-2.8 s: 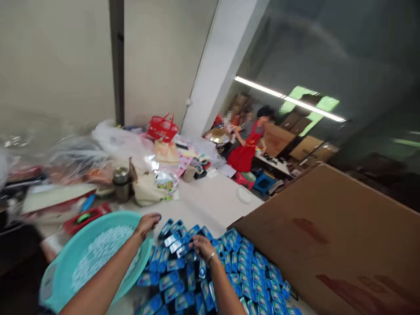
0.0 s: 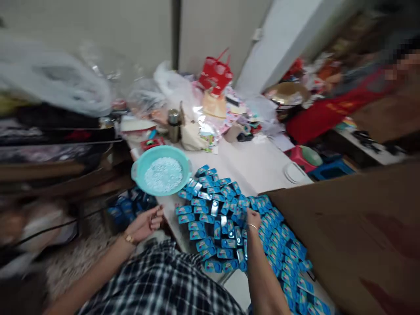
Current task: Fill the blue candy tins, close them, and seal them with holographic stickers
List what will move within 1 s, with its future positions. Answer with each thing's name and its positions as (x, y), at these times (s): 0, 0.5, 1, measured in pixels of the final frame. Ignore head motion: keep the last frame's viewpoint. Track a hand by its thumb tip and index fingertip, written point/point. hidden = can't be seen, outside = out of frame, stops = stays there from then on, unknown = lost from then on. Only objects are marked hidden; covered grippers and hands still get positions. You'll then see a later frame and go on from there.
left hand: (160, 211)/(163, 209) (148, 214)/(150, 215) (178, 196)/(178, 199)
right hand: (245, 207)/(243, 207) (199, 208)/(200, 209) (187, 186)/(190, 186)

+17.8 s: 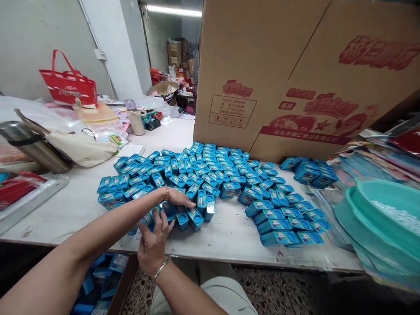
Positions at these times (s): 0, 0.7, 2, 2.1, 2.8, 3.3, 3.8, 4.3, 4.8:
row of blue candy tins: (172, 214) (170, 218) (122, 237) stops
bunch of blue candy tins: (113, 194) (113, 194) (107, 213) (109, 213) (84, 222) (95, 227) (94, 242) (120, 229) (134, 229)
left hand: (195, 204)/(190, 204) (149, 219)/(151, 209) (120, 223)/(90, 201) (121, 225)/(93, 204) (108, 228)/(56, 226) (77, 225)/(82, 218) (108, 245)/(75, 259) (150, 237)/(131, 241) (167, 235)/(145, 238)
right hand: (142, 235)/(138, 220) (180, 241)/(185, 220) (139, 205)/(124, 193) (139, 206)/(125, 194) (129, 221)/(103, 225) (102, 220)/(118, 198) (92, 216)/(105, 201) (82, 234)/(85, 225) (83, 244)/(87, 241)

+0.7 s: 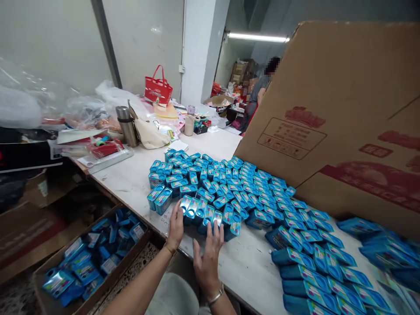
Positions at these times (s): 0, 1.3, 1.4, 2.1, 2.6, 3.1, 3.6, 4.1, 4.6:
row of blue candy tins: (200, 214) (171, 209) stops
bunch of blue candy tins: (159, 199) (156, 188) (157, 188) (142, 187) (147, 194) (143, 204) (160, 204) (168, 210) (166, 205)
left hand: (181, 207)/(183, 199) (158, 199)/(146, 173) (158, 201)/(147, 176) (149, 199)/(124, 181) (135, 186)/(137, 183) (148, 211)/(127, 209) (177, 221)/(161, 217) (190, 228)/(171, 220) (144, 205)/(129, 201)
right hand: (199, 239)/(210, 223) (175, 192)/(168, 177) (174, 192)/(168, 178) (165, 201)/(150, 194) (151, 190)/(164, 179) (145, 184)/(153, 177) (135, 194)/(137, 189) (133, 202)/(135, 201) (156, 178)/(158, 179)

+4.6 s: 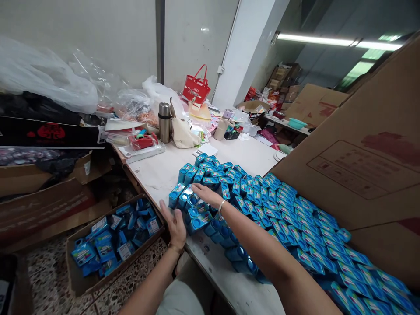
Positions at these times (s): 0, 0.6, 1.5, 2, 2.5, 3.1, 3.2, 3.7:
row of blue candy tins: (231, 245) (231, 245) (231, 245) (231, 245) (231, 245) (251, 244) (256, 246) (237, 233)
bunch of blue candy tins: (190, 174) (192, 176) (165, 176) (166, 182) (174, 186) stops
left hand: (177, 212)/(162, 202) (160, 191)/(151, 183) (155, 160)/(161, 170) (148, 173)/(158, 181) (187, 218)/(176, 198) (265, 247)/(260, 228) (283, 273)/(280, 247) outside
right hand: (192, 184)/(190, 184) (203, 181)/(199, 170) (166, 187)/(174, 172) (166, 188)/(174, 175) (243, 299)/(235, 295) outside outside outside

